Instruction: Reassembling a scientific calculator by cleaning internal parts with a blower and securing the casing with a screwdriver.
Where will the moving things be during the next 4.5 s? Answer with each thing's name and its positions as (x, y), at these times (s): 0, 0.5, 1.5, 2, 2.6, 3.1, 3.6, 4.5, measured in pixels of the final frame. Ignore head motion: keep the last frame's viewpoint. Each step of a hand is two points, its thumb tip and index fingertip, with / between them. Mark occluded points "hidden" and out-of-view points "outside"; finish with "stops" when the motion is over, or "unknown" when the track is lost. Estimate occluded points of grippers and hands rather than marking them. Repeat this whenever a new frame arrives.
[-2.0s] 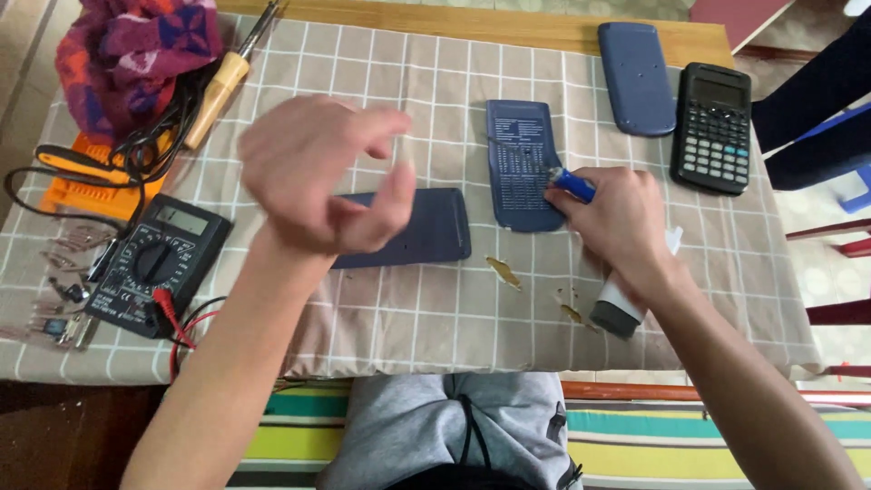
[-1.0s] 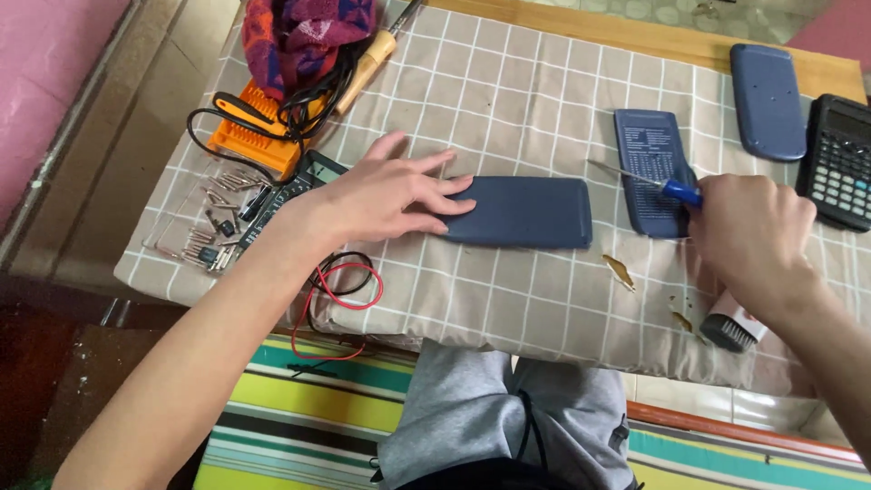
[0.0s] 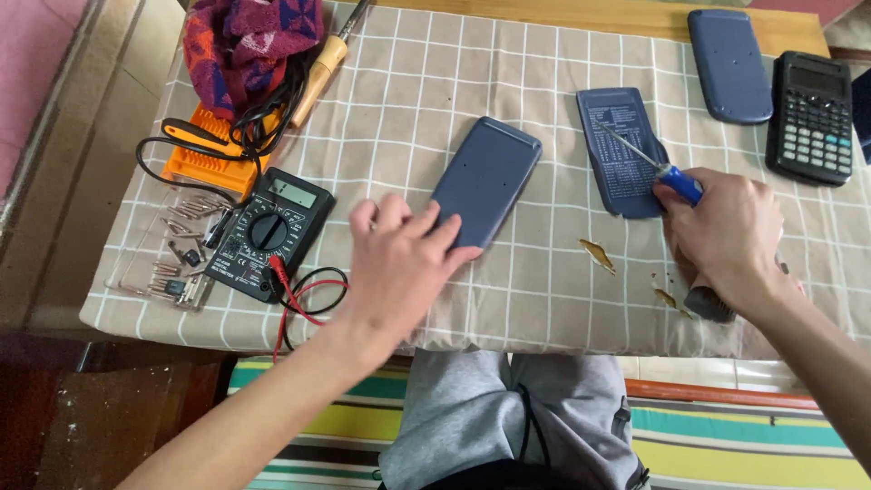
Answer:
face-down blue calculator: (480, 185) (488, 191) (483, 211) (483, 206) (492, 208) stops
blue-handled screwdriver: (670, 176) (659, 183) (653, 179) (633, 190) (625, 242) (611, 342) (642, 333) (662, 339)
left hand: (476, 251)/(458, 221) (519, 229)/(547, 198) (507, 283)/(538, 253) (511, 280)/(538, 251) (583, 283)/(572, 252) (574, 357)/(567, 350) (581, 324)/(577, 329) (597, 351)/(593, 343)
right hand: (662, 183)/(666, 196) (677, 198)/(666, 190) (654, 189)/(668, 184) (656, 202)/(667, 188) (581, 278)/(584, 300) (567, 366)/(556, 370) (583, 347)/(571, 351) (594, 369)/(581, 375)

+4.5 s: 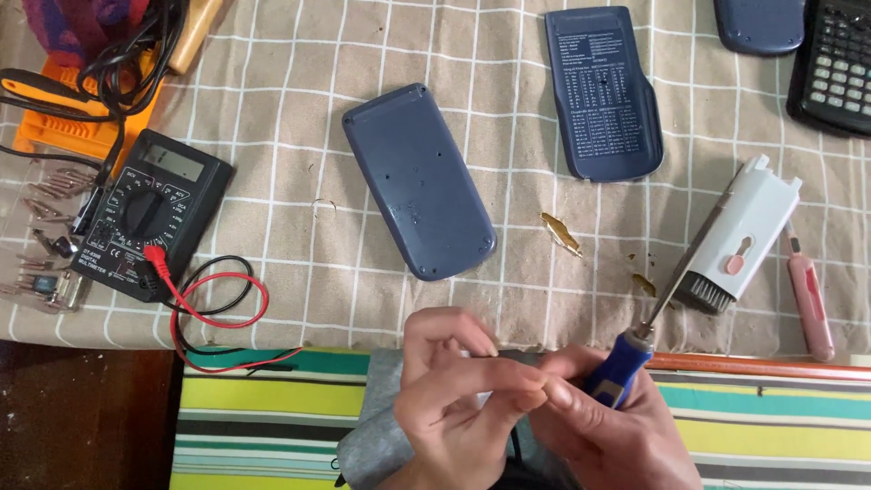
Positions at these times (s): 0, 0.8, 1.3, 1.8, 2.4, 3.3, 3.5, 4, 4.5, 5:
face-down blue calculator: (418, 182) (418, 182) (418, 182) (419, 172) (420, 166) (422, 165) (423, 164) (422, 166) (418, 173) (438, 170)
blue-handled screwdriver: (636, 347) (618, 455) (559, 448) (523, 306) (497, 283) (614, 251) (664, 276) (654, 301) (544, 232) (527, 171)
left hand: (534, 390)/(534, 371) (521, 354)/(532, 369) (507, 350)/(519, 361) (465, 235)/(469, 171) (466, 243)/(468, 179) (466, 242)/(468, 180) (464, 240)/(467, 179) (463, 239)/(467, 178) (457, 243)/(464, 182) (503, 263)/(508, 224)
right hand: (549, 383)/(535, 387) (530, 368)/(545, 357) (525, 371)/(524, 353) (516, 257)/(513, 263) (493, 240)/(495, 243) (659, 287)/(676, 257) (789, 277)/(748, 276) (766, 290)/(740, 263) (522, 132)/(523, 129) (495, 260)/(584, 152)

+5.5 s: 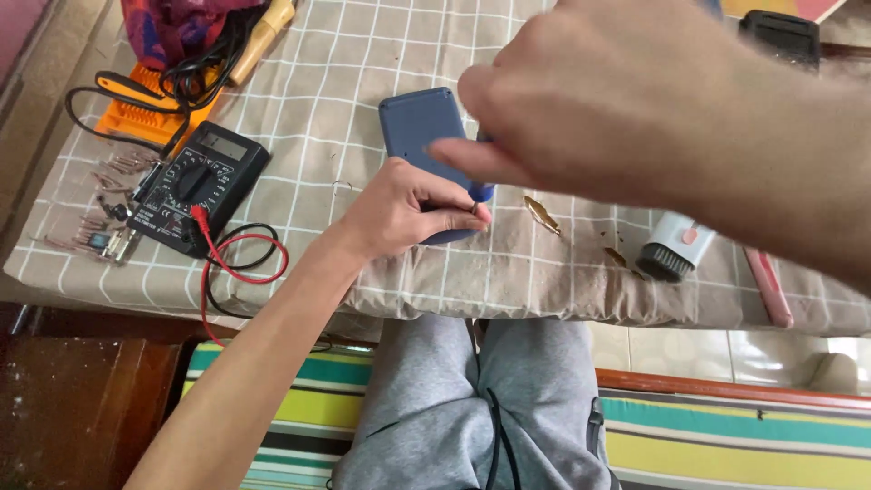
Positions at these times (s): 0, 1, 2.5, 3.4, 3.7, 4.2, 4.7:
face-down blue calculator: (433, 163) (433, 161) (426, 159) (456, 147) stops
right hand: (464, 146)/(558, 118) (481, 210)/(514, 151) (505, 193)/(544, 150) (509, 173)/(519, 157) (497, 177)/(523, 165) (479, 175)/(550, 165) (498, 191)/(506, 162)

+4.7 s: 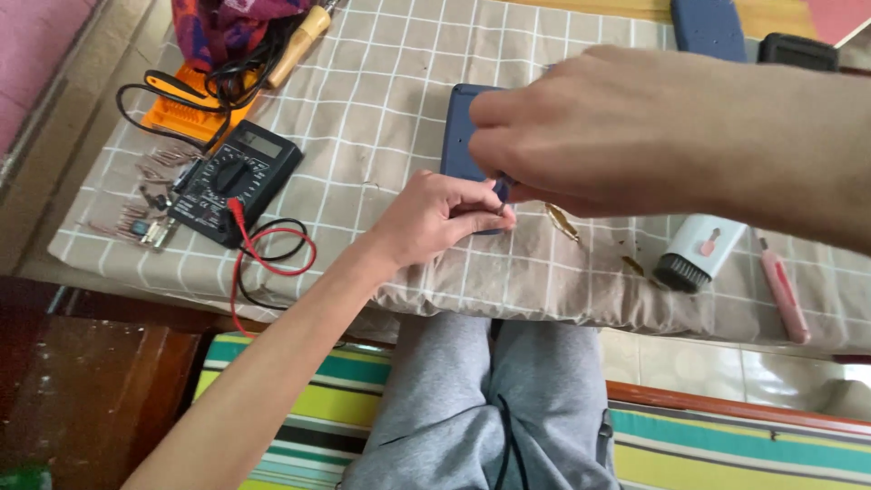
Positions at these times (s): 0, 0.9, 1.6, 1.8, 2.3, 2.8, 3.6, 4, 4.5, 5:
face-down blue calculator: (475, 158) (472, 159) (470, 156) (470, 154) (482, 162) (483, 162) (486, 155) (486, 155) (483, 159) (447, 209)
blue-handled screwdriver: (502, 186) (518, 179) (503, 194) (544, 169) (631, 114) (798, 44) (624, 101) (620, 112) (655, 84) (748, 114)
left hand: (505, 225)/(507, 223) (506, 223)/(513, 214) (503, 224)/(510, 223) (488, 220)/(507, 197) (466, 209)/(498, 197) (477, 213)/(501, 200) (437, 174)/(448, 150) (445, 179)/(453, 136) (497, 195)/(518, 155) (517, 193)/(465, 172)
right hand: (520, 198)/(529, 170) (510, 197)/(550, 156) (534, 172)/(527, 174) (526, 178)/(536, 171) (600, 117)/(647, 125) (859, 39)/(774, 81) (606, 116)/(603, 106) (603, 124)/(595, 108) (629, 95)/(633, 85) (653, 129)/(645, 135)

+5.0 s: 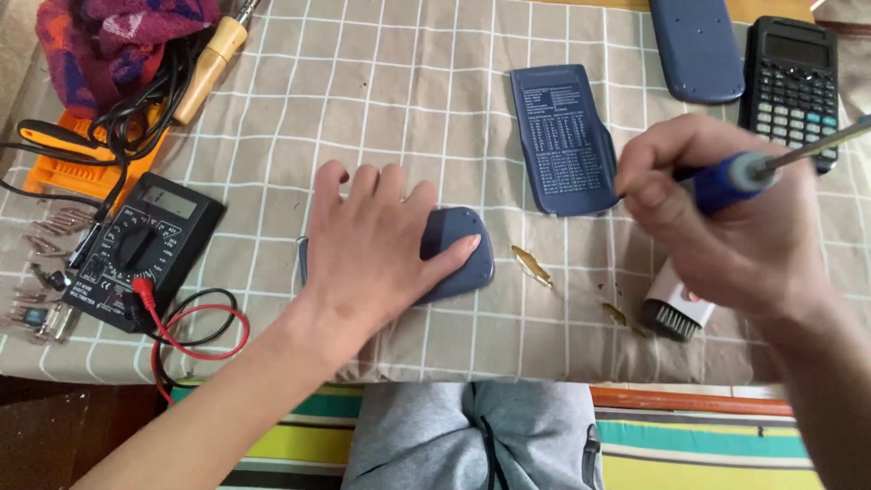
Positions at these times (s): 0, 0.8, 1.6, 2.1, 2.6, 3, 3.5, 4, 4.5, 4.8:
blue-handled screwdriver: (746, 173) (511, 228) (514, 229) (546, 228) (516, 273) (501, 262) (552, 240) (537, 218) (484, 258) (479, 273)
left hand: (475, 240)/(415, 216) (470, 245)/(475, 228) stops
right hand: (627, 188)/(618, 187) (479, 252)/(499, 277) (477, 254)/(491, 269) (493, 250)/(495, 257) (475, 268)/(484, 262) (479, 269)/(485, 263) (504, 278)/(512, 288) (500, 266)/(497, 259) (475, 267)/(485, 262) (477, 278)/(477, 262)

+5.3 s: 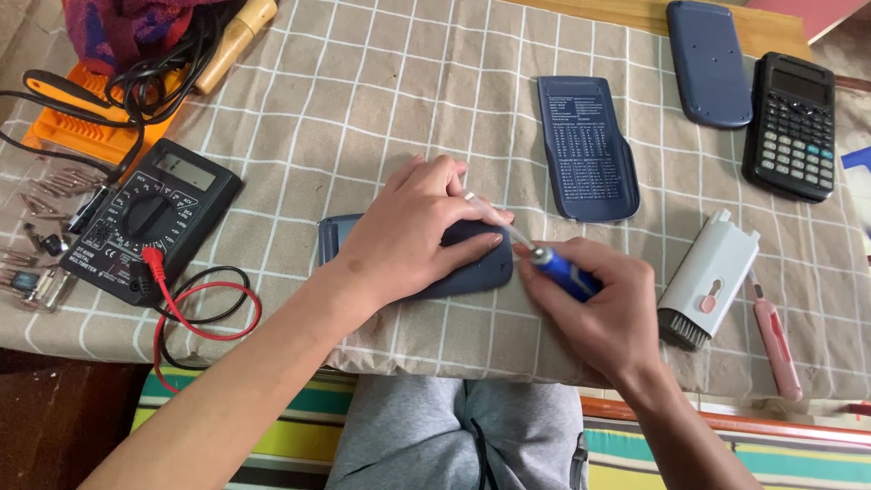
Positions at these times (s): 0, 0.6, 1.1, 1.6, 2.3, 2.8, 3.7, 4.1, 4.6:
blue-handled screwdriver: (544, 259) (518, 260) (515, 254) (506, 255) (498, 271) (508, 290) (638, 260) (666, 277) (635, 269)
right hand: (523, 270)/(519, 254) (502, 270)/(512, 264) (505, 268)/(512, 259) (511, 270)/(514, 250) (506, 278)/(504, 261) (515, 297)/(511, 267) (634, 302)/(657, 255) (718, 259)/(752, 254) (672, 263)/(697, 250)

